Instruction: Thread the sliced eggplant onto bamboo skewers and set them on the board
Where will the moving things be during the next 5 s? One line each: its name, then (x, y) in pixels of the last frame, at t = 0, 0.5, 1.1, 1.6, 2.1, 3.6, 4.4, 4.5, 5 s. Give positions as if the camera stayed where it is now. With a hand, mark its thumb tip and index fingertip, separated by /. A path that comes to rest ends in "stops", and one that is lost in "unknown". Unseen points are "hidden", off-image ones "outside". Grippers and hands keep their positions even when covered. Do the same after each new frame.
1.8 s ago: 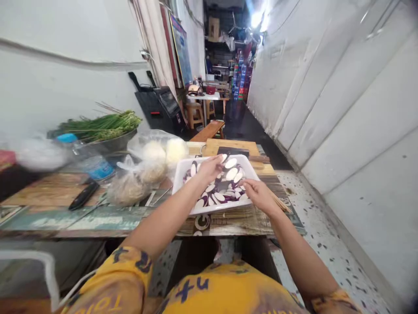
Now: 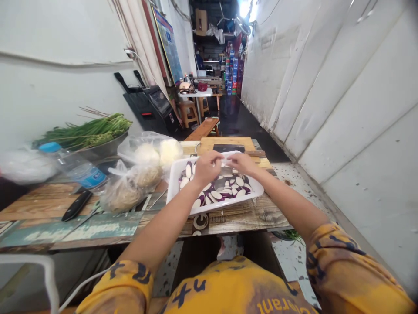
bamboo skewer with eggplant slices: (217, 164) (198, 170) stops
bamboo skewer: hidden hidden (258, 145) (242, 182) (239, 183) (236, 177) (248, 171) (248, 171) (244, 183)
oval eggplant slice: hidden hidden hidden (226, 162) (224, 161) (233, 165) (245, 166) (245, 167) (244, 183)
left hand: (219, 161)/(225, 159) (235, 192)/(233, 191) (229, 191)/(234, 186) (227, 161)/(225, 162) (225, 161)/(223, 160) (233, 165)/(230, 165) (228, 189)/(221, 186) (229, 191)/(223, 186) (230, 162)/(225, 162)
right hand: (228, 163)/(227, 161) (262, 181)/(263, 183) (261, 162)/(258, 163) (252, 201)/(246, 191) (250, 203)/(244, 193) (242, 191)/(236, 185) (250, 173)/(245, 175) (250, 174)/(245, 175) (251, 191)/(245, 193)

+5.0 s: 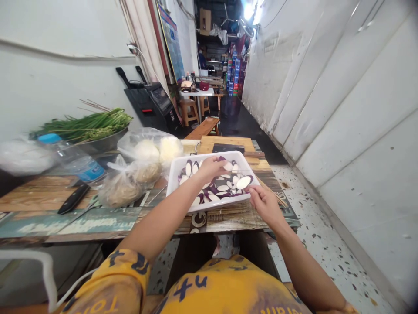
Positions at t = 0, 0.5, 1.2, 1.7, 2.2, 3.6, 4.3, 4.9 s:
bamboo skewer: (244, 182) (237, 187) (237, 186) (238, 186) (237, 182) (249, 167) (244, 186) (241, 187)
oval eggplant slice: (244, 182) (237, 193) (237, 192) (238, 191) (237, 187) (249, 168) (245, 192) (243, 194)
oval eggplant slice: (227, 166) (229, 158) (227, 157) (230, 158) (231, 159) (251, 159) (245, 179) (243, 181)
right hand: (250, 190)/(244, 192) (245, 201)/(239, 203) (245, 200)/(239, 201) (245, 198)/(239, 199) (243, 194)/(237, 197) (253, 175)/(248, 177) (253, 199)/(247, 201) (251, 201)/(244, 202)

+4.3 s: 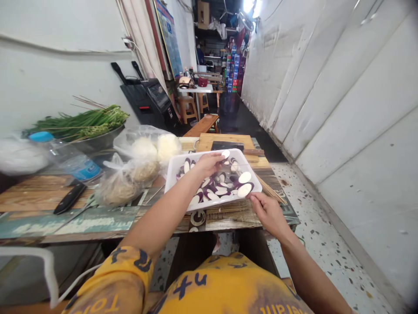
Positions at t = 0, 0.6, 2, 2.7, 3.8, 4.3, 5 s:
bamboo skewer: (243, 185) (241, 186) (242, 184) (242, 184) (238, 173) (243, 158) (207, 169)
oval eggplant slice: (244, 190) (243, 193) (242, 190) (242, 190) (238, 177) (244, 161) hidden
oval eggplant slice: (244, 178) (242, 180) (243, 178) (243, 178) (240, 166) (245, 151) hidden
oval eggplant slice: (225, 154) (224, 159) (226, 158) (227, 158) (232, 162) (235, 149) hidden
left hand: (227, 158)/(226, 155) (228, 160)/(225, 156) (227, 158)/(226, 156) (228, 158)/(226, 156) (235, 162)/(234, 160) (232, 159)/(230, 163) (239, 194)/(239, 191)
right hand: (252, 197)/(246, 200) (250, 200)/(243, 201) (250, 197)/(243, 198) (250, 197)/(243, 200) (244, 184)/(240, 187) (250, 168)/(246, 169) (250, 156)/(248, 156)

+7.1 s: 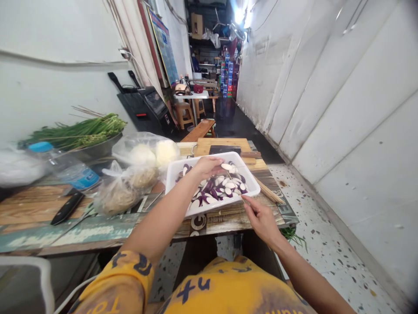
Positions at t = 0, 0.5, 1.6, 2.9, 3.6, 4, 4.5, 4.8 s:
bamboo skewer: (236, 186) (237, 184) (237, 182) (239, 179) (240, 174) (247, 170) (249, 175) (243, 186)
small eggplant slice: (227, 167) (229, 163) (229, 160) (231, 160) (240, 167) (247, 165) (249, 172) (248, 188)
left hand: (224, 162)/(224, 161) (226, 163)/(226, 161) (225, 162)/(226, 161) (228, 163)/(227, 163) (239, 169)/(238, 169) (230, 188)/(231, 186) (232, 176)/(231, 174) (229, 166)/(227, 164)
right hand: (246, 206)/(240, 197) (246, 204)/(241, 194) (246, 202)/(241, 192) (244, 197)/(240, 189) (242, 176)/(239, 180) (248, 173)/(245, 175) (251, 182)/(247, 184) (253, 200)/(247, 199)

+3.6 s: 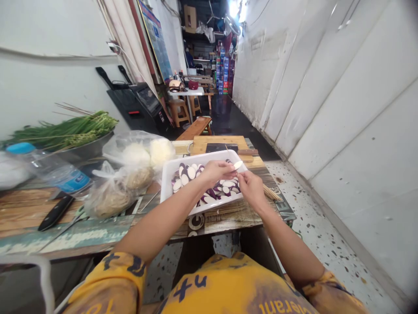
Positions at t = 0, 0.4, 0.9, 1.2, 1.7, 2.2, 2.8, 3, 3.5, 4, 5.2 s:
bamboo skewer: (238, 172) (244, 168) (246, 173) (241, 184) (239, 185) (239, 185) (238, 185) (239, 185) (239, 185) (239, 181) (248, 168)
small eggplant slice: (237, 165) (244, 162) (247, 170) (245, 186) (243, 187) (243, 186) (243, 186) (243, 186) (244, 186) (242, 184) (252, 166)
oval eggplant slice: hidden hidden (221, 167) (225, 163) (224, 162) (224, 161) (224, 162) (224, 161) (226, 162) (227, 162) (244, 161)
left hand: (236, 167)/(235, 167) (228, 186)/(228, 185) (229, 174)/(228, 173) (226, 164)/(224, 163) (224, 162)/(223, 160) (223, 161)/(222, 160) (224, 162)/(222, 160) (224, 162)/(222, 160) (225, 162)/(223, 161) (228, 163)/(224, 162) (232, 186)/(234, 181)
right hand: (239, 174)/(236, 178) (246, 171)/(243, 173) (249, 180)/(245, 182) (251, 198)/(245, 197) (248, 199)/(242, 197) (248, 199)/(242, 196) (248, 198)/(242, 195) (248, 198)/(242, 195) (247, 197)/(242, 195) (245, 194)/(239, 192) (255, 176)/(249, 174)

